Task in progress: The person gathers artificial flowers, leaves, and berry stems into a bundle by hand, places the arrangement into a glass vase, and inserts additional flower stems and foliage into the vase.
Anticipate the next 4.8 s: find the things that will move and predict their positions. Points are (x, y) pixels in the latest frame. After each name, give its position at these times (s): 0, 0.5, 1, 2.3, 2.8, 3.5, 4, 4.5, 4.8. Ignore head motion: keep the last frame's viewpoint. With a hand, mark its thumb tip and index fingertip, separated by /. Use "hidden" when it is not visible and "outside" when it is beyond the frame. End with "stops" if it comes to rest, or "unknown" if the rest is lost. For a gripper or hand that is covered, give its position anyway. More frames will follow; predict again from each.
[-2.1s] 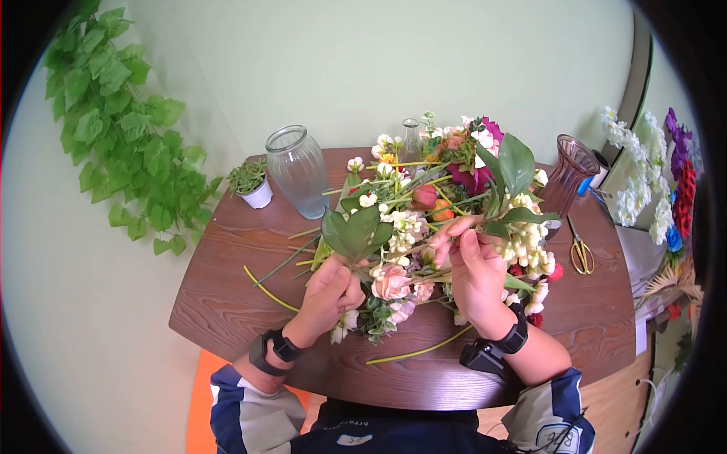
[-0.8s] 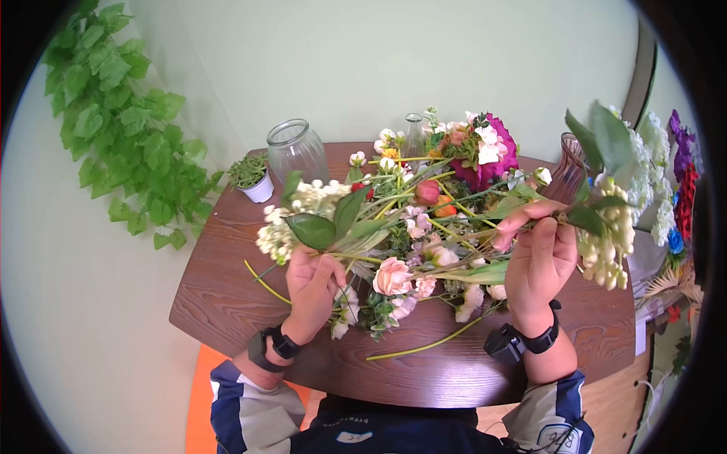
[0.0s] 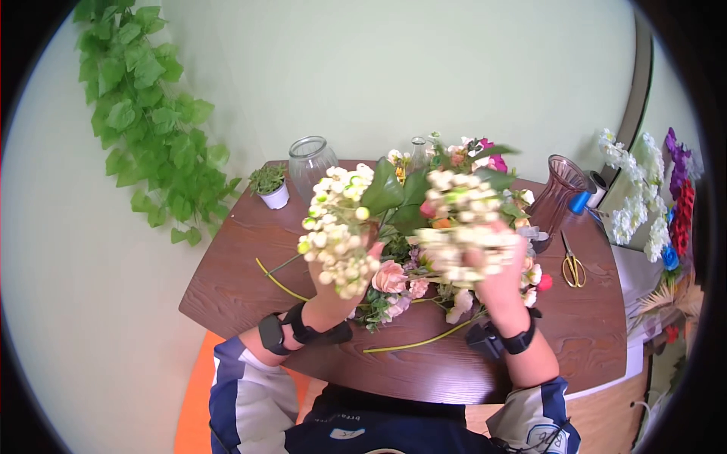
white berry sprig with green leaves: (343, 225) (378, 225) (379, 245) (384, 255) (389, 219) (410, 216) (377, 275) (386, 263) (391, 257)
white berry sprig with green leaves: (466, 221) (445, 229) (437, 238) (431, 258) (487, 254) (507, 233) (476, 244) (522, 239) (482, 264)
left hand: (369, 254)/(365, 248) (414, 264)/(413, 248) (407, 284)/(406, 268) (402, 292)/(409, 280) (434, 277)/(420, 228) (432, 291)/(437, 271) (411, 271)/(417, 284) unknown
right hand: (465, 235)/(471, 235) (434, 251)/(436, 238) (432, 261)/(433, 252) (418, 285)/(414, 267) (434, 251)/(431, 243) (449, 232)/(457, 247) (419, 249)/(423, 255) (482, 223)/(476, 218) (450, 262)/(442, 239)

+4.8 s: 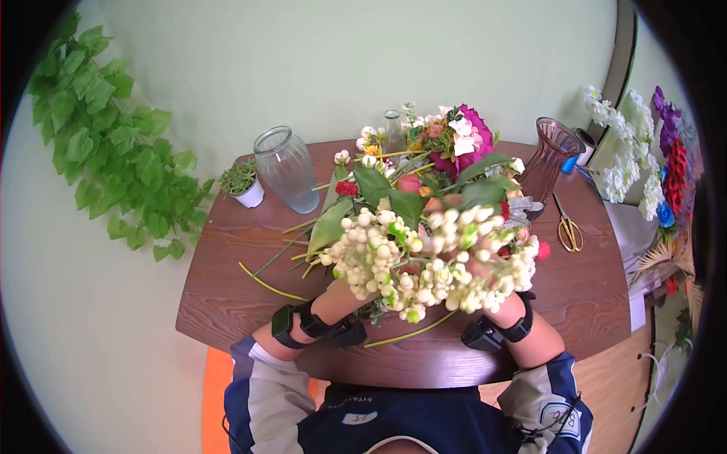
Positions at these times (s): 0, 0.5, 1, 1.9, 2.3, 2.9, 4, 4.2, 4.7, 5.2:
white berry sprig with green leaves: (377, 250) (377, 257) (378, 268) (375, 264) (338, 235) (330, 254) (295, 245) (293, 246) (307, 247) (316, 255)
white berry sprig with green leaves: (477, 247) (454, 260) (452, 262) (457, 244) (406, 196) (402, 203) (356, 209) (354, 206) (366, 207) (375, 212)
left hand: (369, 240)/(393, 232) (372, 251)/(391, 244) (369, 258)/(384, 250) (362, 265)/(372, 257) (374, 264)/(376, 241) (359, 277)/(362, 254) (342, 271)/(349, 256) (332, 265)/(340, 252) (344, 270)/(351, 245) (353, 277)/(361, 255)
right hand: (442, 248)/(430, 224) (433, 262)/(414, 238) (430, 282)/(414, 256) (420, 264)/(399, 248) (393, 264)/(380, 245) (390, 273)/(378, 276) (366, 286)/(366, 305) (367, 284)/(373, 302) (372, 275)/(373, 290) (367, 280)/(380, 296)

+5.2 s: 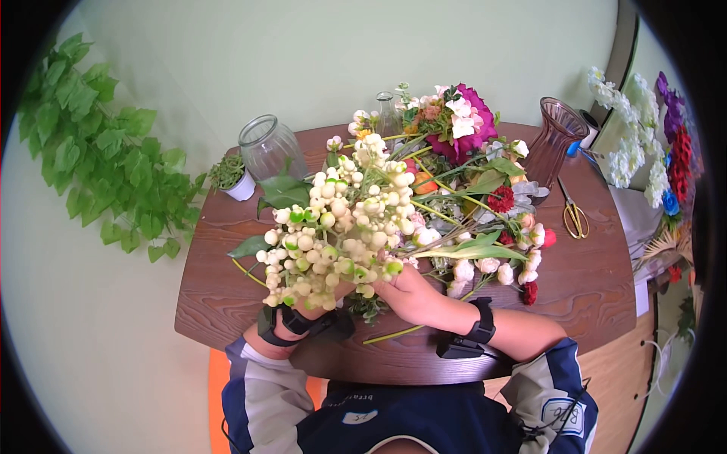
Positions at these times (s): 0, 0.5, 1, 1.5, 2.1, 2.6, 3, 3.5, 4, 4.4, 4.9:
white berry sprig with green leaves: (309, 250) (308, 253) (258, 226) (244, 208) (250, 210) (254, 212) (252, 215) (264, 237) (272, 242) (280, 246) (279, 243)
white berry sprig with green leaves: (369, 202) (370, 202) (307, 177) (284, 164) (289, 166) (290, 169) (294, 173) (308, 180) (327, 191) (346, 198) (349, 196)
left hand: (348, 271)/(356, 248) (346, 277)/(355, 256) (331, 224)/(332, 212) (304, 192)/(290, 209) (310, 195)/(297, 207) (310, 197)/(299, 211) (314, 204)/(308, 211) (334, 224)/(328, 227) (324, 249)/(322, 242) (325, 261)/(330, 235) (331, 264)/(330, 232)
right hand: (363, 276)/(377, 292) (360, 280)/(374, 296) (359, 287)/(381, 294) (391, 308)/(412, 298) (391, 293)/(398, 277) (389, 281)/(386, 270) (391, 279)/(392, 278) (390, 280)/(398, 279) (428, 290)/(443, 276) (442, 268)/(452, 257) (437, 218)/(438, 206)

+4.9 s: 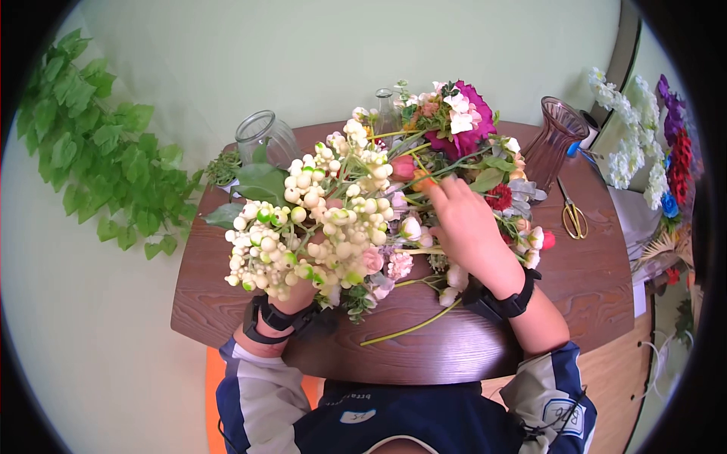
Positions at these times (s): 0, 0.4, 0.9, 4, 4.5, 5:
white berry sprig with green leaves: (275, 241) (296, 235) (289, 233) hidden hidden (282, 232)
white berry sprig with green leaves: (346, 193) (361, 194) (350, 188) hidden hidden (331, 186)
peach and yellow rose bouquet: (510, 187) (510, 187) (529, 156) (374, 121) (372, 135) (385, 136)
white ranunculus buds on a long green stem: hidden hidden (568, 209) (461, 346) stops
left hand: (327, 262)/(327, 229) (345, 258)/(341, 224) (336, 264)/(334, 232) unknown
right hand: (436, 217)/(436, 204) (439, 222)/(433, 215) (474, 189)/(466, 181) (431, 226)/(409, 216) (462, 240)/(408, 204) (418, 217)/(415, 188)

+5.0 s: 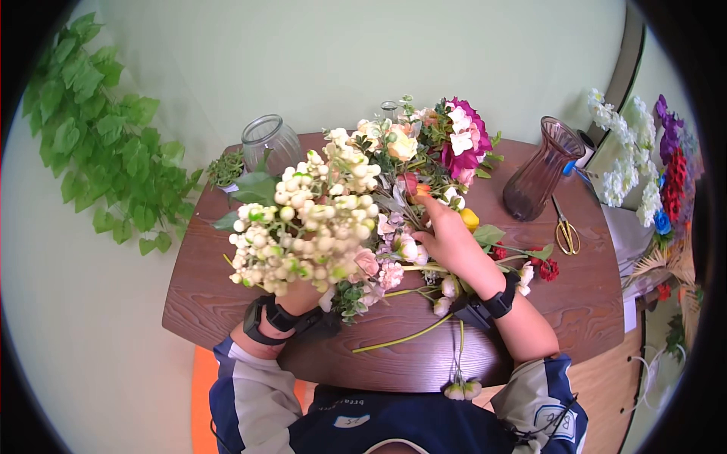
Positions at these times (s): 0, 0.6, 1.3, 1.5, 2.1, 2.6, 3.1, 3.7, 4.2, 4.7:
white berry sprig with green leaves: (284, 236) (268, 250) (279, 255) (295, 273) (332, 313) (318, 305) (320, 309) (318, 303) (288, 302) (285, 284)
white berry sprig with green leaves: (335, 193) (306, 190) (326, 199) (356, 226) (384, 318) (365, 310) (359, 326) (360, 309) (333, 300) (351, 244)
peach and yellow rose bouquet: (389, 148) (396, 149) (448, 134) (472, 150) (414, 205) (416, 231) (413, 253) (398, 211) (336, 168) (324, 150)
left hand: (332, 263)/(342, 244) (301, 213)/(303, 232) (303, 220)/(319, 236) (289, 229)/(309, 239) (292, 230)/(310, 216) (259, 257)/(274, 234) (263, 245)/(285, 227) (290, 235)/(316, 232) (285, 228)/(310, 239) (306, 223)/(326, 248)
right hand: (417, 228)/(416, 199) (444, 188)/(452, 176) (469, 181)/(461, 181) (475, 199)/(472, 184) (449, 232)/(457, 257) (447, 270)/(448, 286) (459, 302)/(454, 309) (392, 275)/(384, 273) (384, 270)/(384, 260) (376, 280)/(355, 266)

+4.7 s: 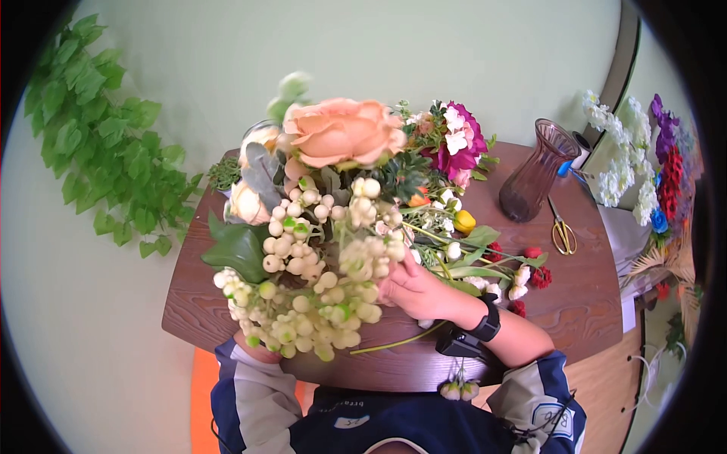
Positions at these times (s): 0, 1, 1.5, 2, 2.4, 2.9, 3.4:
white berry sprig with green leaves: (286, 284) (255, 245) (261, 273) (300, 281) (308, 282) (300, 288) (229, 280)
white berry sprig with green leaves: (350, 244) (323, 216) (291, 239) (321, 248) (326, 248) (319, 255) (247, 244)
peach and yellow rose bouquet: (324, 153) (320, 146) (241, 186) (270, 207) (278, 207) (261, 216) (199, 208)
white ranunculus buds on a long green stem: (459, 365) (495, 324) (445, 223) (410, 212) (412, 208) (412, 213) (389, 258)
left hand: (307, 224)/(326, 249) (344, 255)/(318, 283) (292, 236)/(283, 262) (305, 210)/(302, 237) (303, 206)/(303, 232) (277, 214)/(282, 237) (249, 234)/(258, 255)
right hand: (374, 280)/(354, 266) (462, 286)/(481, 300) (444, 164)/(432, 188) (405, 217)/(405, 232) (406, 215)/(406, 231) (409, 222)/(399, 229) (411, 221)/(395, 194)

